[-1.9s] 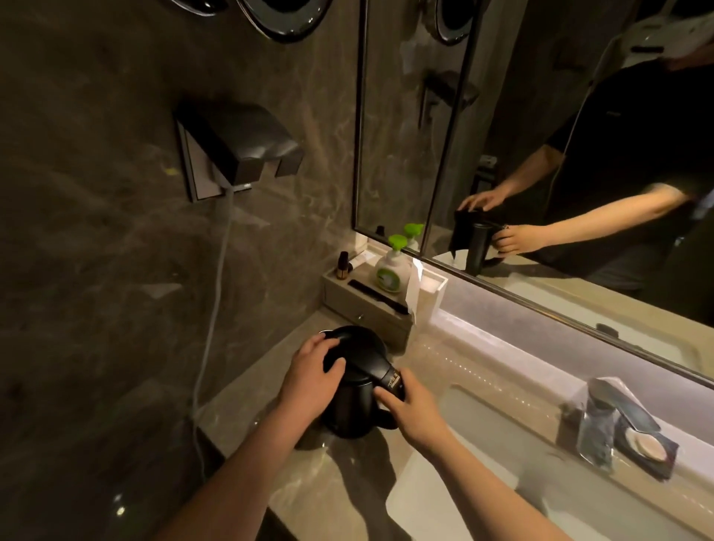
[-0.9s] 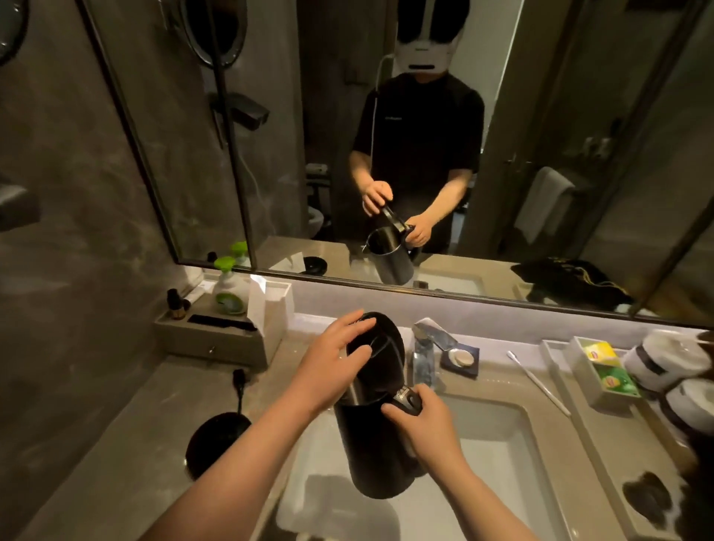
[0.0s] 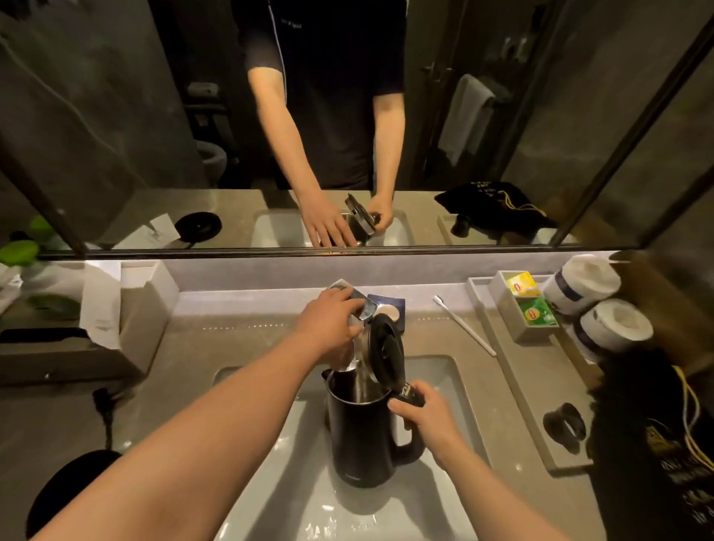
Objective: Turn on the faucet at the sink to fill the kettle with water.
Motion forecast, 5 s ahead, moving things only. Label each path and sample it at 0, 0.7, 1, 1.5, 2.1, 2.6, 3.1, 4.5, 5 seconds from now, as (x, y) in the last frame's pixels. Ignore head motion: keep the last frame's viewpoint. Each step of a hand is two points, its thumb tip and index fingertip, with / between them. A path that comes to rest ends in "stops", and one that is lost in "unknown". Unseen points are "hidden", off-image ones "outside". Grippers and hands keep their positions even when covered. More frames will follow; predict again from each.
black electric kettle: (364, 422) (359, 405) (359, 408) (352, 406) (353, 406) stops
left hand: (362, 323)/(364, 303) (363, 302)/(360, 298) (352, 309)/(357, 302) (343, 317)/(355, 295) (339, 320)/(350, 290) stops
right hand: (388, 405)/(400, 402) (385, 391)/(392, 390) (383, 394)/(391, 393) (377, 391)/(384, 388) (378, 393)/(385, 391) (375, 393)/(385, 392) stops

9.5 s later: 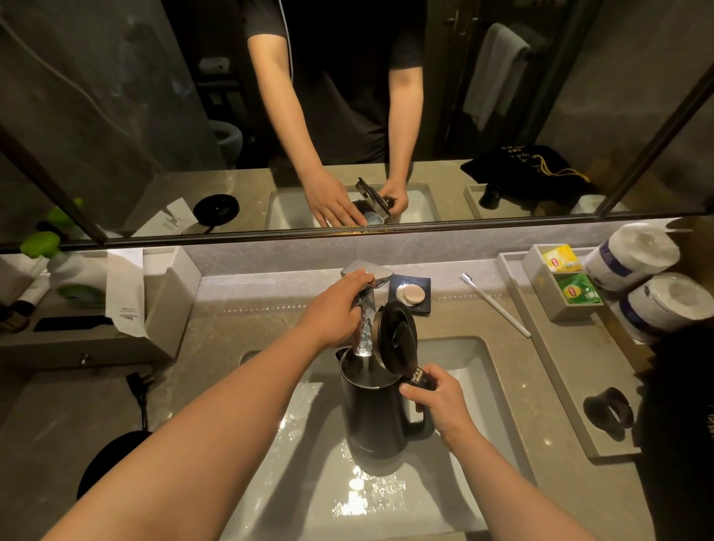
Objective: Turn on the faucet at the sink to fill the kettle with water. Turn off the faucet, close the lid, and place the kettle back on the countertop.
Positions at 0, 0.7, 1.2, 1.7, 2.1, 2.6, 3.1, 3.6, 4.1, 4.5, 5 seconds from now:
black electric kettle: (375, 398) (375, 398) (375, 397) (378, 396) (380, 397) (381, 400) (391, 426) (352, 438) (307, 439) (225, 466) (46, 507)
left hand: (355, 307)/(371, 272) (355, 307)/(371, 272) (357, 299)/(373, 273) (355, 305)/(373, 273) (357, 307)/(374, 274) (351, 309)/(379, 288) (381, 343)/(388, 315) (297, 381)/(311, 359) (247, 381)/(246, 339) (146, 426)/(161, 399) outside
right hand: (399, 388)/(410, 387) (399, 390)/(410, 386) (400, 390)/(410, 386) (402, 388)/(413, 384) (404, 390)/(414, 385) (405, 393)/(416, 387) (412, 415)/(426, 408) (390, 429)/(401, 409) (353, 421)/(370, 395) (275, 439)/(295, 422) (109, 465)/(113, 442)

